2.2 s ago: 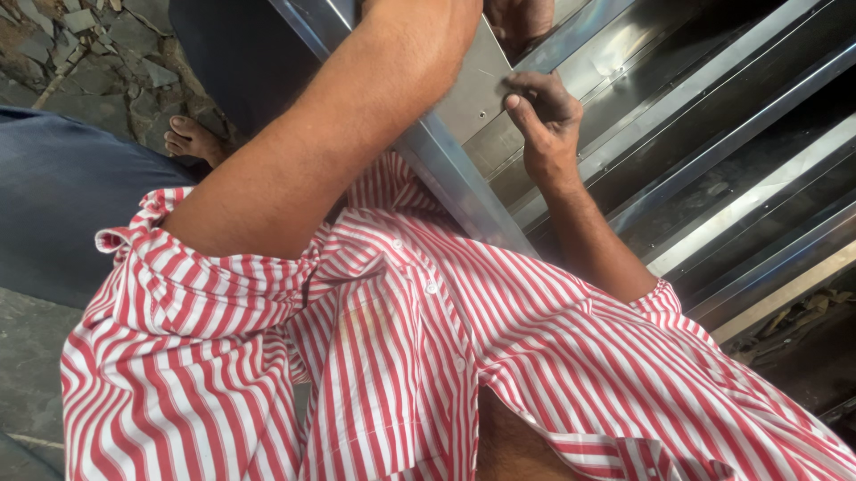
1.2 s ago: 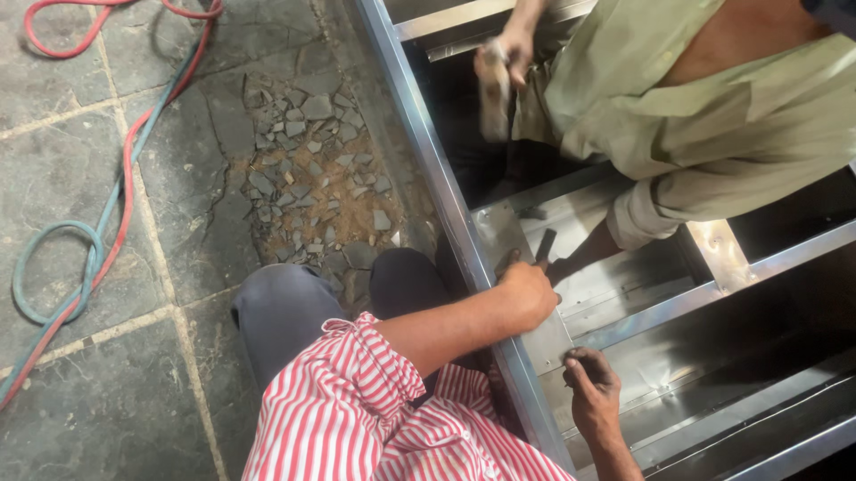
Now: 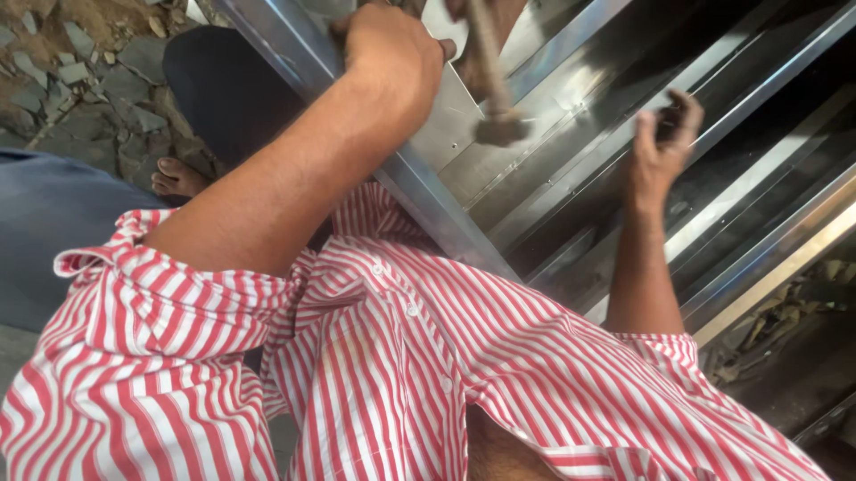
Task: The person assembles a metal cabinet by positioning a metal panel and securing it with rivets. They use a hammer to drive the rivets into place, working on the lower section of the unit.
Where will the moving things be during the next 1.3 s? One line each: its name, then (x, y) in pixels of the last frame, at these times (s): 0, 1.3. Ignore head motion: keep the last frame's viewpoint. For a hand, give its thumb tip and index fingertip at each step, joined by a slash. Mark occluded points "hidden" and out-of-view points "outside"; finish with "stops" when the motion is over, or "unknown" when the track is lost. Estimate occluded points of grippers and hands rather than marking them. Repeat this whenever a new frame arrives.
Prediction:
right hand: (646, 110)/(670, 91) (693, 112)/(698, 105)

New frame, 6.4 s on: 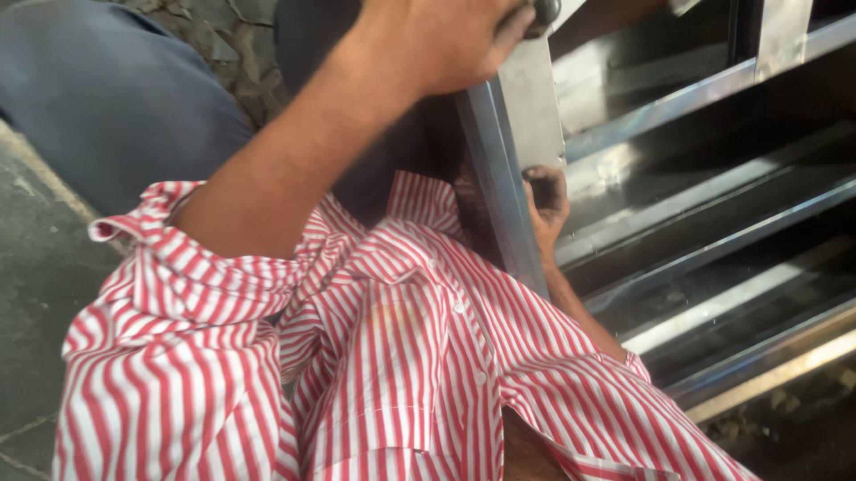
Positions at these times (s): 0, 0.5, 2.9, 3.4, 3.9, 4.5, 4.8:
short steel punch: hidden hidden hidden hidden hidden (519, 213) (460, 42)
right hand: (521, 181)/(530, 175) (513, 188)/(529, 179) (505, 183)/(509, 173) (500, 182)/(500, 177) (586, 199)/(579, 192) (530, 294)/(541, 277) (524, 301)/(539, 287)

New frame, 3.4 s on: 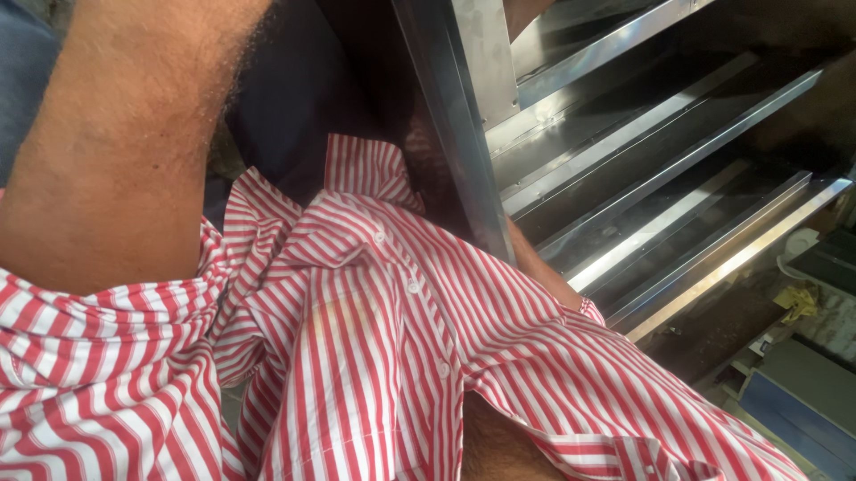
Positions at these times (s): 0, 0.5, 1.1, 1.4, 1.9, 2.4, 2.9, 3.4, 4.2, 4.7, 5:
ball-peen hammer with wooden handle: (517, 67) (517, 67) (517, 67) (517, 67) (517, 67) outside (556, 58) (457, 4) (448, 20) (487, 159) (491, 212)
short steel punch: hidden hidden (473, 177) outside outside hidden hidden hidden hidden outside (455, 27)
right hand: (442, 135)/(441, 128) (536, 148)/(527, 140) (485, 256)/(493, 236) (479, 264)/(492, 246) (475, 258)/(493, 240) outside outside outside (498, 30)/(474, 2) (518, 173)/(498, 137) (521, 237)/(497, 195)

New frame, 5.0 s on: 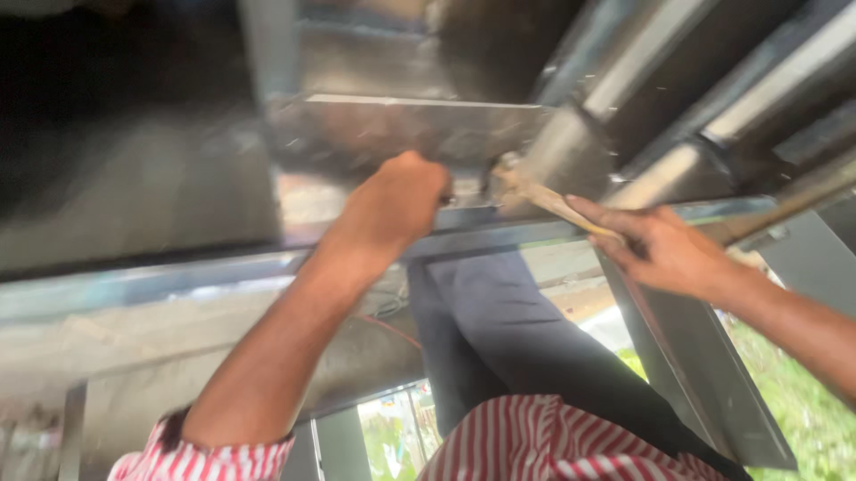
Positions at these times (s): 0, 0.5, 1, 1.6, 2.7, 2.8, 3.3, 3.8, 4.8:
ball-peen hammer with wooden handle: (568, 212) (585, 216) (637, 185) (753, 183) (628, 237) (630, 215) (555, 225) (533, 228) (459, 232)
short steel punch: (445, 196) (487, 189) (522, 182) (523, 188) (443, 191) (442, 184) (430, 184) (323, 192) (308, 203)
left hand: (428, 197)/(445, 189) (442, 191)/(450, 191) (517, 188)/(523, 184) (520, 189)/(527, 185) (438, 197)/(446, 189) (439, 197)/(447, 190) (421, 194)/(433, 186) (314, 201)/(329, 194) (295, 206)/(318, 198)
right hand: (590, 248)/(569, 198) (629, 255)/(606, 215) (652, 231)/(653, 176) (750, 231)/(790, 157) (629, 258)/(630, 197) (638, 254)/(643, 186) (568, 271)/(552, 210) (547, 271)/(534, 209) (479, 278)/(465, 199)

